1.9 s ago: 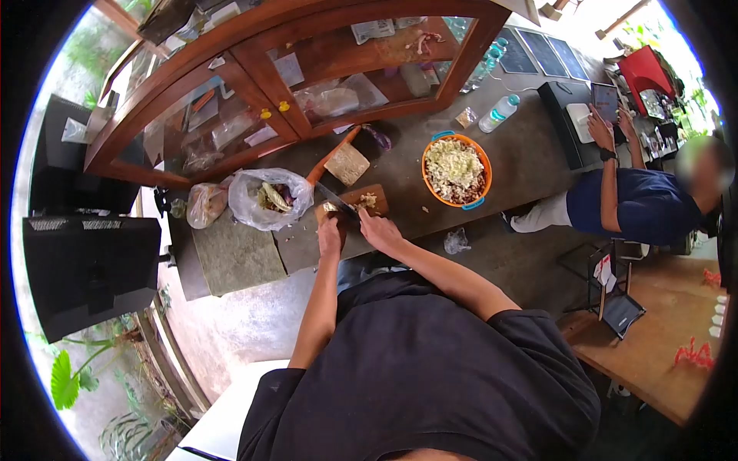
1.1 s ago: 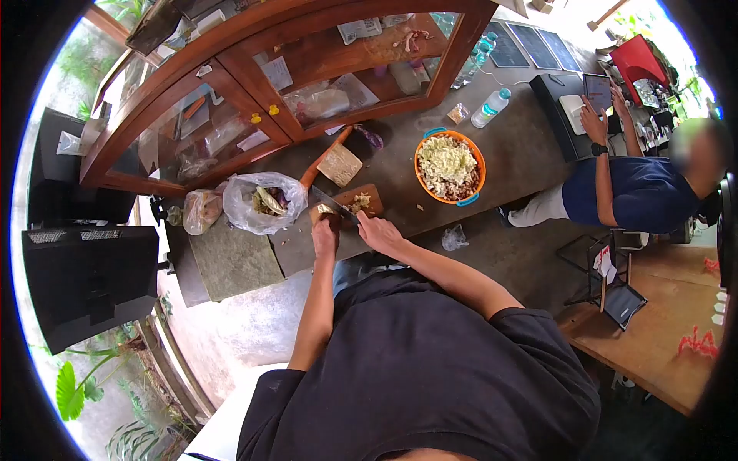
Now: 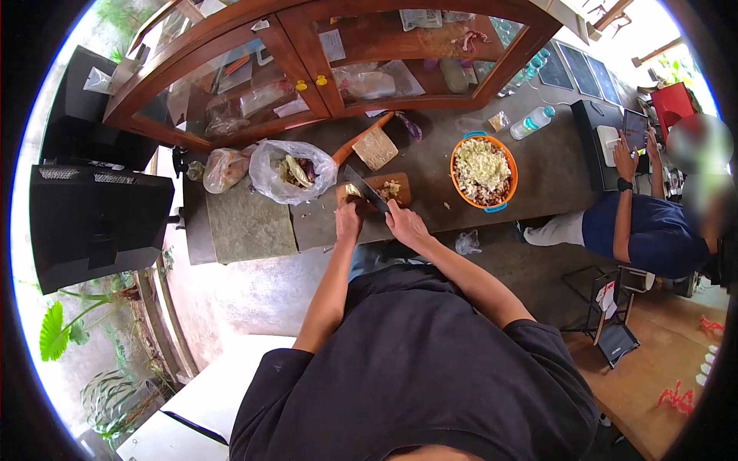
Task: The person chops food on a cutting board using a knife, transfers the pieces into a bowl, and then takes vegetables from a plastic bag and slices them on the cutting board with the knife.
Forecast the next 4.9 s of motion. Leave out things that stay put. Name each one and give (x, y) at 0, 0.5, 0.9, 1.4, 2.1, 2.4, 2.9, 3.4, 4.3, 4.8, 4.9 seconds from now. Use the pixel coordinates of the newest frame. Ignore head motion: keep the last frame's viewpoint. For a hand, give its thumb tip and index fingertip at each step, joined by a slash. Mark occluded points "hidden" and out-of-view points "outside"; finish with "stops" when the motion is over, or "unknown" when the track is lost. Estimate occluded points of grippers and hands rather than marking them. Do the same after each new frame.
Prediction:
left hand: (365, 203)/(366, 202) (360, 202)/(362, 203) (356, 204)/(356, 203) (365, 208)/(365, 201) (352, 194)/(344, 188) (354, 193)/(353, 188) (360, 196)/(360, 191) stops

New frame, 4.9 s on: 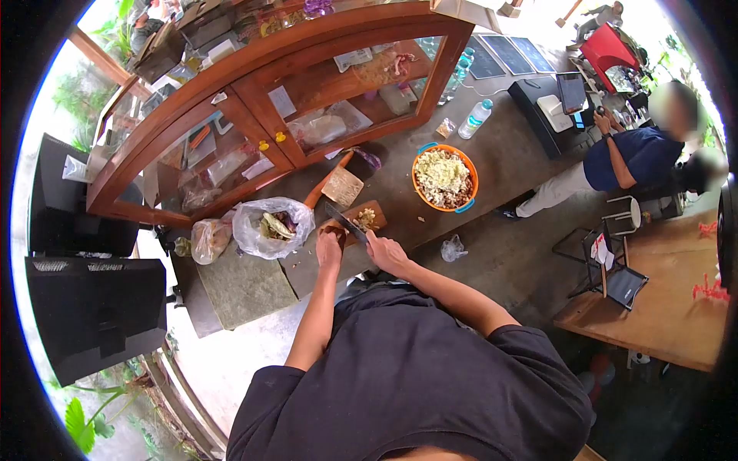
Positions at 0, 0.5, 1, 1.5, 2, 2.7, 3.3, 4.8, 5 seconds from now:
left hand: (338, 234)/(338, 231) (342, 235)/(341, 234) (333, 238)/(334, 233) (334, 238)/(334, 235) (336, 238)/(334, 236) (334, 241)/(336, 231) (331, 245)/(332, 241) stops

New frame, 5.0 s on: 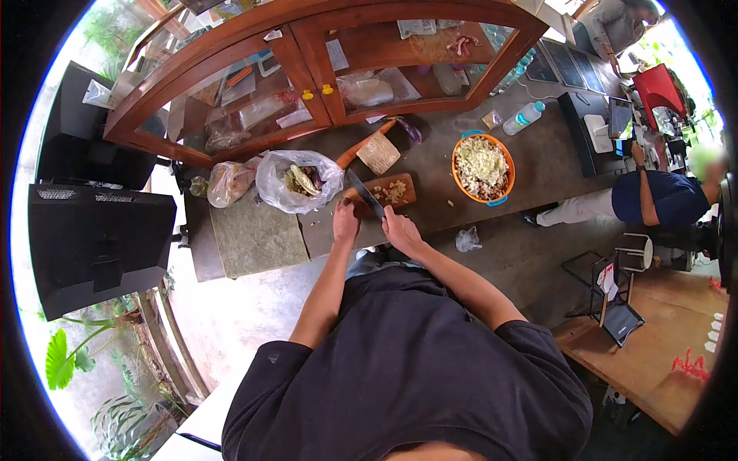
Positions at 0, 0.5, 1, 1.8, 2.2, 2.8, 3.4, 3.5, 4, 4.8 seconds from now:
dark cleaver knife: (367, 196) (367, 191) (367, 193) (417, 186) (417, 198) (399, 196) (397, 192) (398, 190) (420, 173) (509, 155)
pile of chopped eggplant bits: (392, 191) (392, 191) (392, 191) (392, 191) (393, 192) (389, 192) (390, 190) (390, 189) (412, 171) (500, 151)
left hand: (353, 214)/(356, 207) (357, 216)/(356, 208) (358, 217)/(357, 212) (377, 206)/(361, 191) (399, 201)/(380, 180) (405, 195)/(384, 177) (409, 192)/(382, 176) (409, 192)/(382, 176) (434, 176)/(407, 156) (519, 158)/(504, 137)
right hand: (384, 219)/(389, 215) (383, 217)/(390, 212) (381, 218)/(389, 214) (425, 208)/(432, 210) (426, 220)/(432, 220) (400, 228)/(407, 231) (400, 230)/(404, 228) (401, 230)/(405, 229) (425, 213)/(431, 215) (506, 191)/(506, 194)

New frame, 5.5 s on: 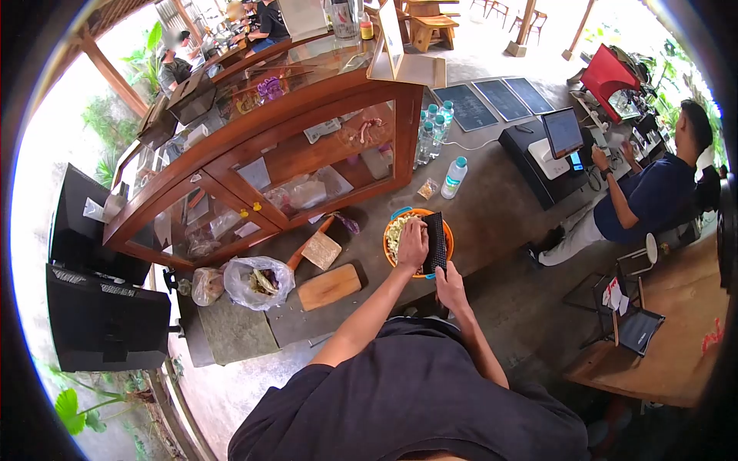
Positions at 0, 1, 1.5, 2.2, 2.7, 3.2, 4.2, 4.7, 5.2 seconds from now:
dark cleaver knife: (435, 243) (444, 245) (442, 241) (446, 240) (410, 251) (364, 265) (358, 256) stops
left hand: (425, 229)/(424, 224) (427, 235)/(426, 224) (435, 242)/(428, 223) (421, 247)/(420, 243) (375, 268)/(372, 269) (342, 281)/(340, 284) (332, 282)/(331, 285) (347, 280)/(345, 280) (363, 278)/(361, 276)
right hand: (438, 268)/(442, 273) (448, 269)/(450, 276) (448, 266)/(451, 272) (449, 262)/(451, 271) (416, 274)/(418, 283) (370, 282)/(374, 289) (378, 285)/(380, 266) (387, 284)/(390, 272) (400, 286)/(399, 280)

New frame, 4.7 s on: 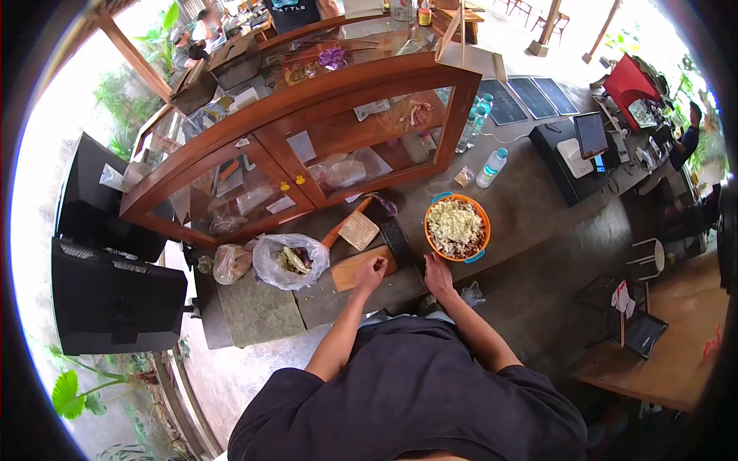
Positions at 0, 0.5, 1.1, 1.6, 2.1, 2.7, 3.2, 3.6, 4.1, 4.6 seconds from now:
long purple eggplant with stem: (387, 205) (387, 205) (387, 205) (387, 205) (387, 205) (387, 205) (387, 205) (390, 207) (387, 205) (381, 222)
small pale vegetable scrap: hidden hidden (450, 262) (474, 223) hidden hidden hidden hidden hidden hidden
left hand: (386, 261)/(383, 261) (402, 259)/(400, 258) (435, 243)/(432, 243) (444, 234)/(442, 235) (404, 243)/(404, 243) (355, 256)/(356, 255) (348, 244)/(348, 242) (347, 238)/(348, 239) (342, 238)/(343, 239) (352, 244)/(354, 244)
right hand: (425, 267)/(428, 255) (436, 269)/(435, 263) (449, 265)/(449, 263) (476, 226)/(475, 223) (423, 241)/(425, 237) (385, 261)/(386, 259) (388, 238)/(391, 233) (389, 217)/(398, 203) (388, 211)/(396, 207) (388, 225)/(386, 232)

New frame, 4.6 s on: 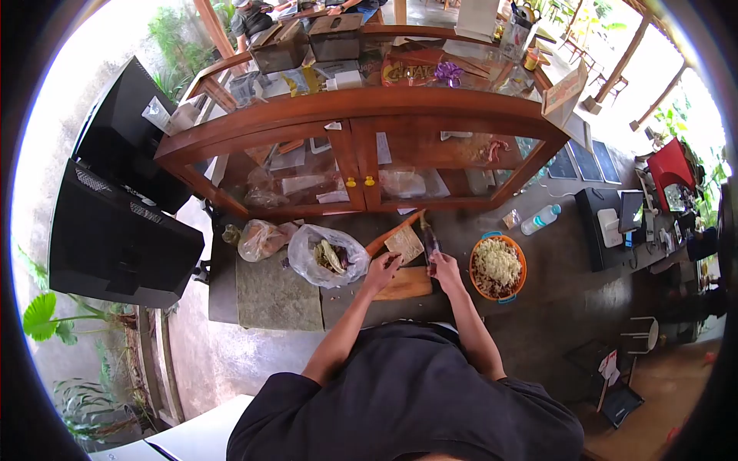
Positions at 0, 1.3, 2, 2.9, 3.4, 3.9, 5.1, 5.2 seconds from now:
dark cleaver knife: (435, 260) (435, 260) (449, 274) (434, 299) (428, 291) (430, 291) (451, 256) (450, 255)
long purple eggplant with stem: (430, 243) (406, 284) stops
left hand: (401, 259)/(400, 258) (412, 291)/(406, 281) (410, 291)/(406, 279) (413, 291)/(408, 282) (408, 290)/(406, 281) (405, 286)/(398, 279) (398, 280)/(399, 276) (397, 281)/(398, 277)
right hand: (439, 249)/(433, 255) (447, 304)/(459, 290) (456, 303)/(463, 297) (446, 326)/(452, 322) (440, 319)/(445, 314) (443, 316)/(448, 308) (454, 286)/(458, 284) (450, 287)/(455, 282)

